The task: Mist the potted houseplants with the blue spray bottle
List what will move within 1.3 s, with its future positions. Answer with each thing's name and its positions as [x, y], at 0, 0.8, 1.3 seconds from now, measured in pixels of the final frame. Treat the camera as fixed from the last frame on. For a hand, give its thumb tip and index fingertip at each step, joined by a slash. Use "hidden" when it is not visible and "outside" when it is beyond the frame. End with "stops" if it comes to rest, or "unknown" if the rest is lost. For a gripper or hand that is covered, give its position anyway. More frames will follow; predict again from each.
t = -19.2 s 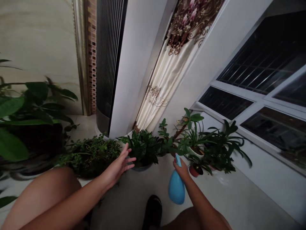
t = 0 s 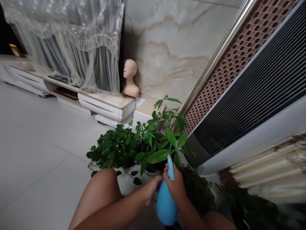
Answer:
left hand: [164, 175]/[170, 185] [168, 209]/[164, 163] [175, 216]/[173, 174]
right hand: [164, 171]/[164, 167] [162, 171]/[162, 168] [170, 182]/[171, 178]

